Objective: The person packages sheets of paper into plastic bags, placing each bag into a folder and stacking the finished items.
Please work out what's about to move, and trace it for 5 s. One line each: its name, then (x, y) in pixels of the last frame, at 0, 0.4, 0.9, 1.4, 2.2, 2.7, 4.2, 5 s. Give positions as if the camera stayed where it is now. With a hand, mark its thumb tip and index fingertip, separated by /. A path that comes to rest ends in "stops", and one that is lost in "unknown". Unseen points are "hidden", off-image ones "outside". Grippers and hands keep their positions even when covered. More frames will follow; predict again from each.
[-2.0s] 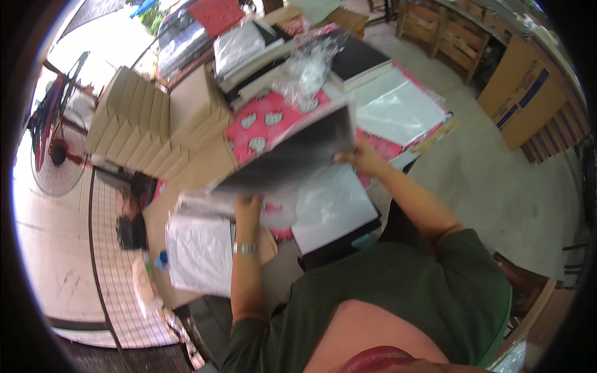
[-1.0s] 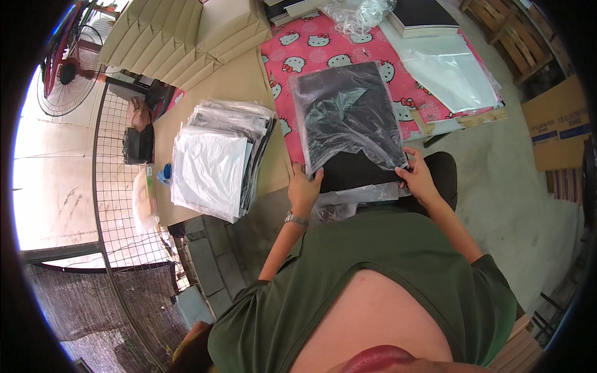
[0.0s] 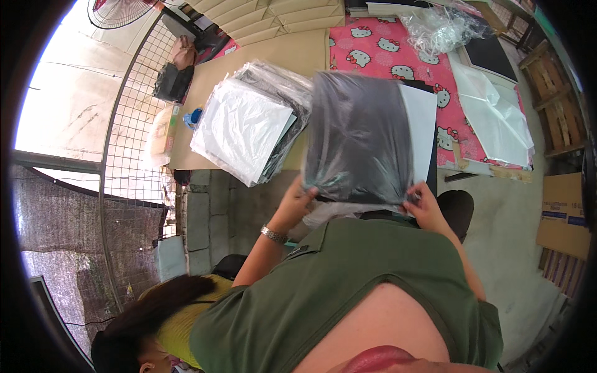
black sheet in clear plastic bag: (359, 138) (236, 127) (253, 118) stops
white paper sheet: (422, 126) (422, 126) (422, 126) (422, 126) (422, 126) (422, 126) (422, 126) (395, 112)
clear plastic bag: (326, 213) (301, 193) (362, 188) (412, 168) (412, 164) (428, 188) (432, 102) (411, 46)
left hand: (316, 186)/(316, 177) (246, 162)/(246, 165) (341, 166)/(343, 133) (368, 117)/(370, 124) (360, 130)/(364, 134) (319, 116)/(336, 129) (338, 89)/(354, 92) (332, 39)/(332, 42)
right hand: (406, 201)/(410, 191) (359, 156)/(358, 139) (353, 174)/(348, 137) (397, 137)/(396, 134) (408, 103)/(404, 116) (419, 175)/(412, 176) (455, 102)/(447, 92) (440, 46)/(438, 44)

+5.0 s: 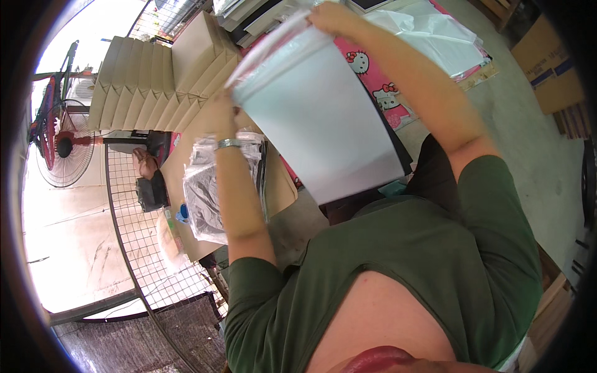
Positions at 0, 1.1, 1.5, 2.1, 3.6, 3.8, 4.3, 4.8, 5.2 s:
white paper sheet: (317, 117) (294, 76) (342, 149) (212, 173) (219, 201) stops
clear plastic bag: (275, 58) (292, 73) (340, 149) (212, 173) (219, 201) stops
clear plastic bag: hidden hidden hidden (418, 44) (345, 156) (348, 178) (325, 159) (323, 152) (320, 150)
left hand: (229, 93)/(232, 93) (289, 144)/(293, 148) (322, 209)/(322, 208) (234, 222)/(237, 221) (333, 166)/(330, 158) (308, 169)/(310, 152) (292, 151)/(290, 139) (299, 136)/(291, 126) (288, 131)/(289, 127)
right hand: (310, 26)/(310, 24) (375, 95)/(369, 87) (398, 179)/(401, 170) (405, 24)/(401, 15) (331, 115)/(325, 107) (318, 147)/(304, 141) (341, 141)/(319, 125) (319, 120)/(324, 119) (311, 115)/(316, 111)

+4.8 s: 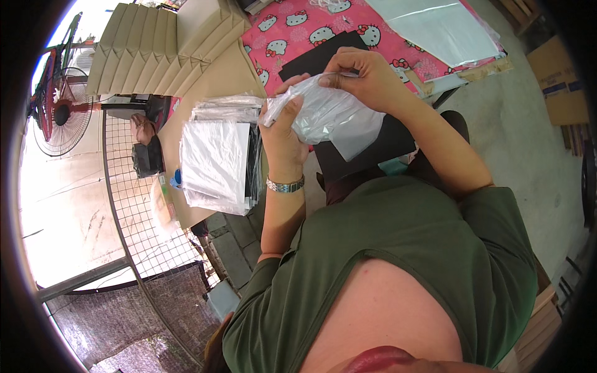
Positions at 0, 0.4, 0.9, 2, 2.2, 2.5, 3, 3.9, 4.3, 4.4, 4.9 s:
black paper sheet: (364, 145) (364, 145) (364, 145) (364, 145) (364, 145) (364, 145) (364, 145) (306, 52) (308, 73) (300, 69) (325, 94)
clear plastic bag: (326, 114) (322, 112) (298, 143) (328, 132) (355, 115) (345, 113) (321, 60) (255, 30) (310, 68) (301, 66) (325, 93)
bunch of clear plastic bags: hidden hidden hidden hidden hidden hidden (341, 119) (253, 134) (320, 165) (331, 162) (355, 155)
left hand: (303, 95)/(295, 84) (291, 88)/(292, 85) (252, 120)/(268, 113) (231, 159)/(259, 129) (303, 167)/(308, 148) (273, 140)/(289, 132) (276, 79)/(277, 81) (174, 80)/(185, 75) (266, 113)/(275, 111) (279, 116)/(289, 115) (304, 124)/(299, 117)
right hand: (325, 80)/(331, 80) (317, 72)/(323, 69) (330, 163)/(329, 158) (380, 85)/(382, 93) (370, 25)/(365, 43) (382, 52)/(371, 57) (356, 35)/(350, 32) outside (399, 56)/(395, 53) (396, 73)/(393, 68) (375, 79)/(372, 70)

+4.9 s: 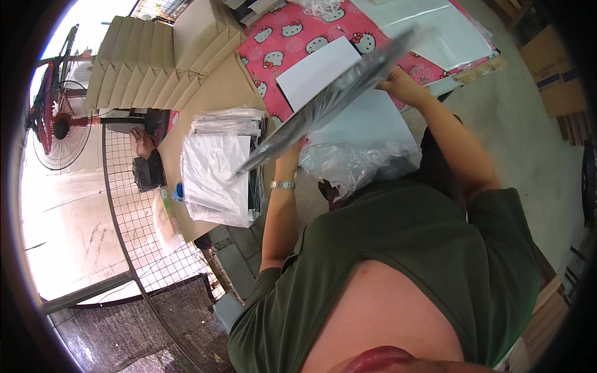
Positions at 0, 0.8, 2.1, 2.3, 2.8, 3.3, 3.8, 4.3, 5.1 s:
black paper sheet: (322, 104) (214, 168) stops
clear plastic bag: (322, 104) (213, 170) (215, 164) stops
clear plastic bag: hidden hidden (304, 151) (305, 146) (327, 176) (358, 186) (324, 164) (346, 116) (313, 84)
bunch of clear plastic bags: (354, 163) (295, 186) hidden hidden hidden hidden hidden (394, 133) (316, 143)
left hand: (303, 136)/(297, 128) (230, 206)/(236, 202) (259, 142)/(248, 134) (265, 139)/(249, 136) (254, 166)/(263, 153) (290, 203)/(304, 189) (218, 177)/(252, 154) (291, 164)/(306, 152) (271, 87)/(272, 90)
right hand: (371, 87)/(366, 79) (237, 138)/(234, 130) (276, 119)/(275, 116) (265, 103)/(278, 101) (302, 161)/(295, 163) (366, 155)/(364, 158) (376, 128)/(367, 130) (362, 38)/(351, 42) (334, 38)/(338, 37)

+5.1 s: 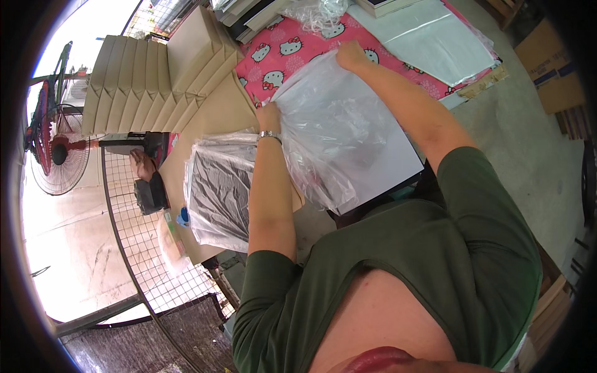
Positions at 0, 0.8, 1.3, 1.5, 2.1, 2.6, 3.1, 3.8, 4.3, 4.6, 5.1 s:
white paper sheet: (354, 140) (306, 114) (355, 158) (350, 159) (218, 188) (225, 197) stops
clear plastic bag: (317, 103) (303, 110) (350, 157) (347, 158) (218, 187) (225, 197) stops
clear plastic bag: hidden hidden hidden hidden hidden hidden (352, 183) (347, 183) (340, 207) (327, 209) (376, 167)
bunch of clear plastic bags: (322, 163) (296, 197) (337, 184) (344, 184) (271, 215) (272, 253) hidden hidden hidden hidden hidden
left hand: (274, 106)/(275, 108) (244, 163)/(254, 157) (323, 217)/(329, 214) (334, 230)/(335, 225) (241, 237)/(244, 229) (261, 233)/(254, 222) (284, 175)/(278, 155) (306, 167)/(285, 163) (266, 191)/(287, 182) (246, 215)/(270, 193) (320, 227)/(328, 209)
right hand: (339, 54)/(342, 53) (406, 91)/(394, 84) (414, 176)/(413, 171) (416, 202)/(415, 201) (259, 161)/(264, 164) (257, 229)/(227, 201) (321, 150)/(314, 136) (320, 170)/(315, 162) (352, 187)/(351, 188) (374, 178)/(365, 178) (388, 87)/(378, 109)

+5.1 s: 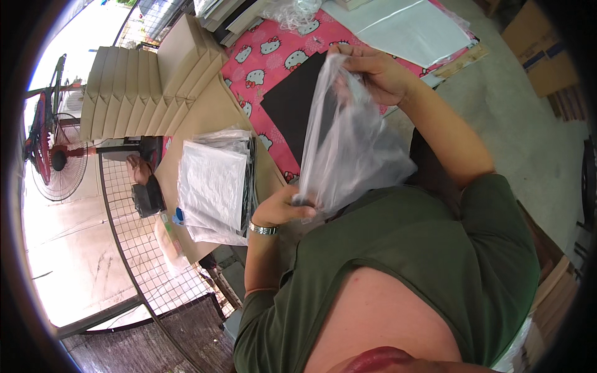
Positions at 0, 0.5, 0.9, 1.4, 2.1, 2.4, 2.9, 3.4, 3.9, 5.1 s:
black paper sheet: (298, 103) (298, 103) (298, 103) (298, 103) (274, 80) (243, 85) (241, 56) (229, 71) (204, 176) (203, 199)
clear plastic bag: (345, 145) (319, 119) (320, 96) (293, 79) (222, 51) (225, 67) (242, 56) (230, 71) (205, 175) (203, 199)
bunch of clear plastic bags: hidden (354, 170) (340, 165) (323, 152) (234, 125) (251, 154) (295, 111) (296, 105) (269, 191) (313, 164)
left hand: (301, 211)/(309, 194) (258, 169)/(274, 156) (263, 142)/(276, 144) (259, 96)/(258, 103) (157, 104)/(168, 97) (177, 114)/(183, 109) (258, 126)/(259, 120) (258, 116)/(256, 118) (221, 225)/(219, 227) (289, 163)/(286, 152)
right hand: (339, 65)/(333, 86) (338, 58)/(329, 65) (345, 49)/(332, 45) (321, 48)/(324, 43) outside outside (335, 67)/(332, 53) (310, 62)/(306, 54) (236, 154)/(230, 146) (281, 124)/(277, 126)

